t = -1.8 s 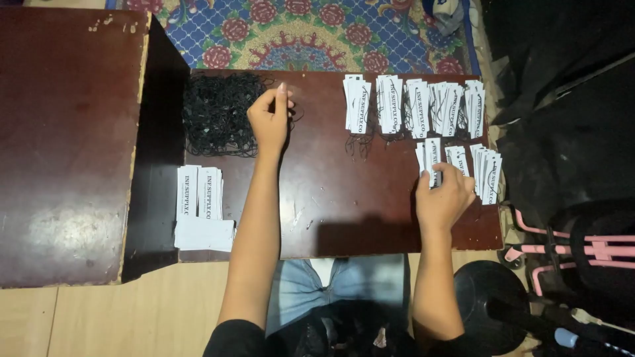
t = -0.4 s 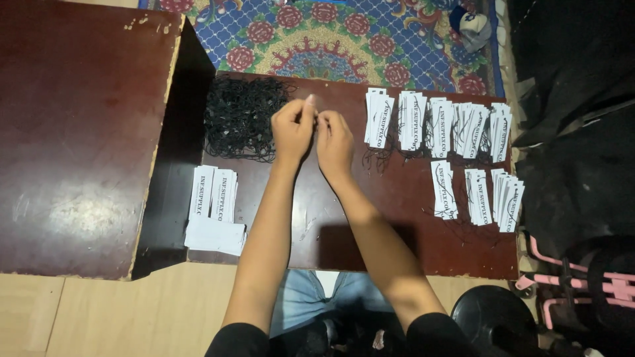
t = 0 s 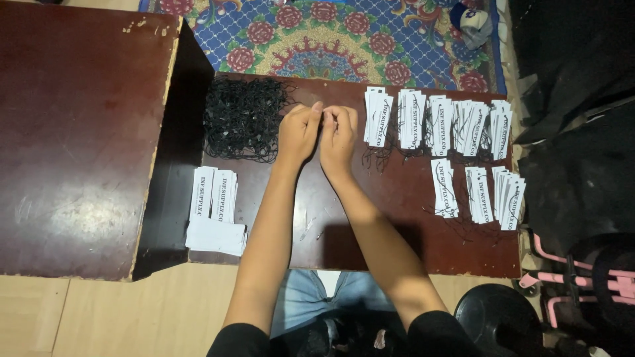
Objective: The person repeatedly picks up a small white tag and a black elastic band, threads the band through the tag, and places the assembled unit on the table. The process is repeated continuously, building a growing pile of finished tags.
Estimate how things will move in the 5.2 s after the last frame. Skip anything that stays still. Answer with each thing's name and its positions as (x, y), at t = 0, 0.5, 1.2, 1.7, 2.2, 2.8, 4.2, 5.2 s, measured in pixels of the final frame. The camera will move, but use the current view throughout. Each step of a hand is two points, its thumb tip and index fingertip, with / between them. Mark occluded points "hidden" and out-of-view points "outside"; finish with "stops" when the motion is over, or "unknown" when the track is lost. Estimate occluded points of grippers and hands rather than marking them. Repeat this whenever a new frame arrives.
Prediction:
white printed paper tag: (224, 196) (224, 196) (224, 196) (224, 196) (224, 196) (224, 196) (224, 196) (224, 182)
black elastic band: (321, 112) (318, 113) (303, 121) (303, 128) (305, 117) (309, 115) (328, 125) (328, 124)
left hand: (319, 103)/(317, 132) (313, 99)/(318, 88) (296, 94)/(294, 84) (292, 95)/(287, 83) (305, 96)/(298, 92) (311, 100)/(307, 90) (316, 106)/(314, 110) (315, 103)/(313, 108)
right hand: (331, 112)/(326, 113) (328, 114)/(323, 115) (311, 127)/(319, 152) (283, 162)/(305, 181) (304, 128)/(314, 149) (307, 124)/(314, 141) (230, 190)/(227, 167) (231, 167)/(237, 162)

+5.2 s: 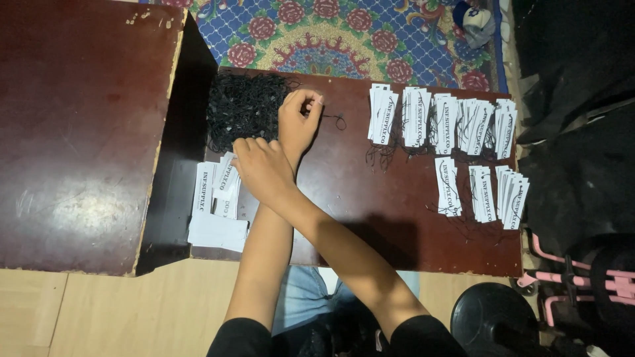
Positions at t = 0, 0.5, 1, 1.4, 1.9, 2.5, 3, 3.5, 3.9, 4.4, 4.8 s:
white printed paper tag: (229, 177) (277, 137) (334, 127) (335, 125) (336, 126) (332, 127) (321, 103) (329, 108) (321, 99) (333, 95) (411, 147)
black elastic band: (334, 119) (336, 119) (326, 106) (328, 106) (334, 106) (335, 108) (311, 120) (327, 102) (320, 96) (332, 93) (412, 146)
left hand: (321, 98)/(319, 103) (323, 98)/(319, 97) (326, 100)/(329, 98) (329, 104)/(333, 101) (333, 106)/(338, 103) (332, 105)/(333, 109) (299, 89)/(303, 88) (319, 94)/(319, 90) (303, 85)/(304, 82) (298, 84)/(316, 91) (320, 88)/(326, 96)
right hand: (236, 162)/(242, 156) (295, 125)/(290, 120) (338, 110)/(333, 97) (341, 109)/(344, 96) (340, 110)/(340, 102) (339, 109)/(339, 108) (320, 134)/(317, 135) (320, 118)/(333, 115) (321, 116)/(331, 110) (332, 113)/(340, 109) (404, 162)/(413, 160)

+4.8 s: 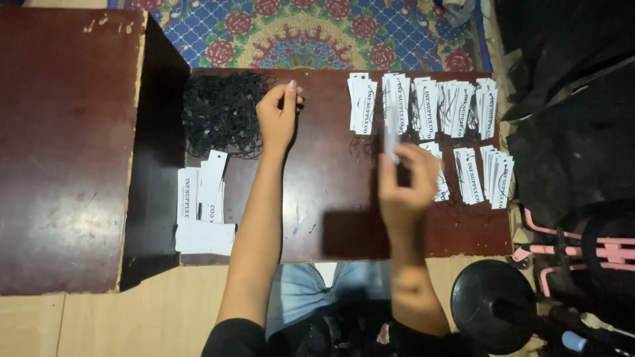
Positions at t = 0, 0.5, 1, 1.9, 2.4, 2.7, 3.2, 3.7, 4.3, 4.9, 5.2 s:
white printed paper tag: (391, 137) (440, 169) (436, 165) (435, 169) stops
black elastic band: (392, 136) (443, 167) (440, 168) (435, 170) stops
black elastic band: hidden hidden hidden hidden (279, 128) (276, 130) (275, 127) (304, 104) (292, 113) (285, 121) (284, 121)
left hand: (295, 83)/(303, 91) (297, 83)/(304, 93) (296, 84)/(305, 93) (225, 83)/(258, 86) (220, 85)/(255, 86) (221, 84)/(253, 88) (224, 83)/(253, 87) (294, 97)/(295, 118) (289, 88)/(289, 84) (274, 85)/(278, 85) (272, 84)/(278, 82)
right hand: (385, 153)/(394, 150) (433, 186)/(445, 184) (418, 162)/(439, 163) (303, 144)/(304, 132) (288, 128)/(283, 126) (284, 131)/(281, 128) (283, 133)/(278, 131) (315, 104)/(313, 103) (300, 117)/(294, 119) (280, 166)/(282, 177) (280, 173)/(287, 180)

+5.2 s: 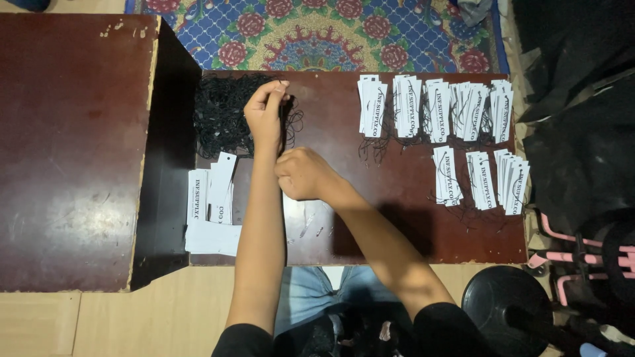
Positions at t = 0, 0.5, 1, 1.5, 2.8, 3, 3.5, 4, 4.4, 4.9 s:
white printed paper tag: (221, 178) (221, 178) (220, 179) (265, 142) (321, 110) (325, 112) stops
black elastic band: (293, 123) (294, 113) (294, 115) (298, 104) (312, 107) (313, 106) (311, 104) (310, 104) (311, 103) (315, 106)
left hand: (281, 86)/(287, 84) (287, 85)/(288, 82) (287, 87)/(288, 83) (290, 86)/(292, 83) (314, 104)/(319, 98) (314, 103)/(318, 97) (312, 101)/(316, 94) (314, 101)/(317, 95) (314, 102)/(319, 96) (319, 106)/(323, 101)
right hand: (288, 175)/(295, 182) (257, 160)/(266, 158) (220, 187)/(227, 157) (257, 133)/(258, 138) (321, 114)/(322, 88) (317, 109)/(330, 83) (313, 112)/(322, 94) (315, 111)/(325, 94) (316, 110)/(324, 94) (321, 106)/(324, 98)

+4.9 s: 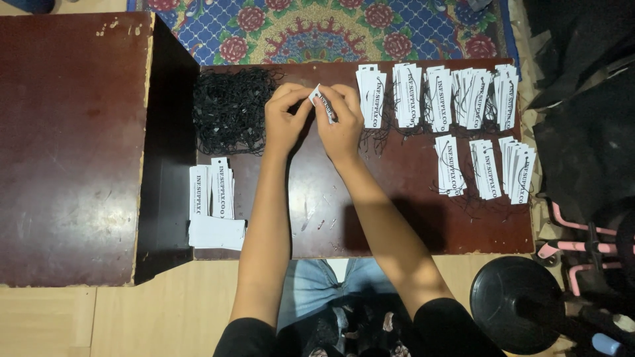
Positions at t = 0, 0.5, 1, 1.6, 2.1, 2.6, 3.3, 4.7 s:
white printed paper tag: (323, 104) (324, 104) (315, 114) (301, 92) (295, 92) (327, 85) (496, 169) (485, 168)
black elastic band: (312, 97) (318, 97) (309, 98) (303, 104) (291, 96) (326, 86) (497, 167) (486, 167)
left hand: (315, 97)/(318, 92) (317, 95)/(323, 94) (305, 88)/(306, 90) (273, 76)/(278, 78) (269, 77)/(273, 78) (269, 75)/(287, 78) (298, 79)/(305, 90) (221, 92)/(249, 97)
right hand: (317, 97)/(320, 89) (322, 96)/(319, 98) (328, 102)/(324, 105) (319, 101)/(318, 102) (302, 111)/(309, 106) (334, 110)/(341, 105) (494, 188)/(500, 186) (287, 119)/(287, 112)

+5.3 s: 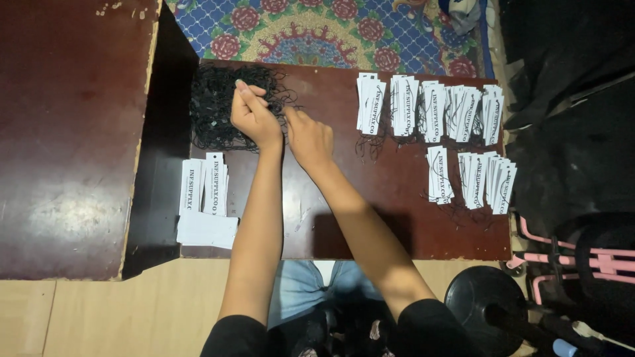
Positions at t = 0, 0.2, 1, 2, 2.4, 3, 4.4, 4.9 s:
white printed paper tag: (213, 181) (213, 181) (213, 181) (213, 181) (213, 181) (213, 181) (232, 154) (320, 118)
black elastic band: (287, 109) (289, 109) (312, 101) (296, 113) (294, 121) (298, 120) (303, 128) (308, 126)
left hand: (239, 85)/(264, 95) (243, 84)/(268, 95) (306, 88)/(305, 115) (288, 82)/(294, 79) (291, 82)/(297, 79) (308, 91)/(308, 88) (292, 97)/(290, 93) (313, 92)/(316, 84)
right hand: (289, 119)/(285, 114) (286, 117)/(287, 114) (320, 102)/(316, 98) (306, 127)/(298, 138) (290, 152)/(284, 159) (303, 132)/(290, 134) (229, 141)/(226, 125) (318, 107)/(326, 95)

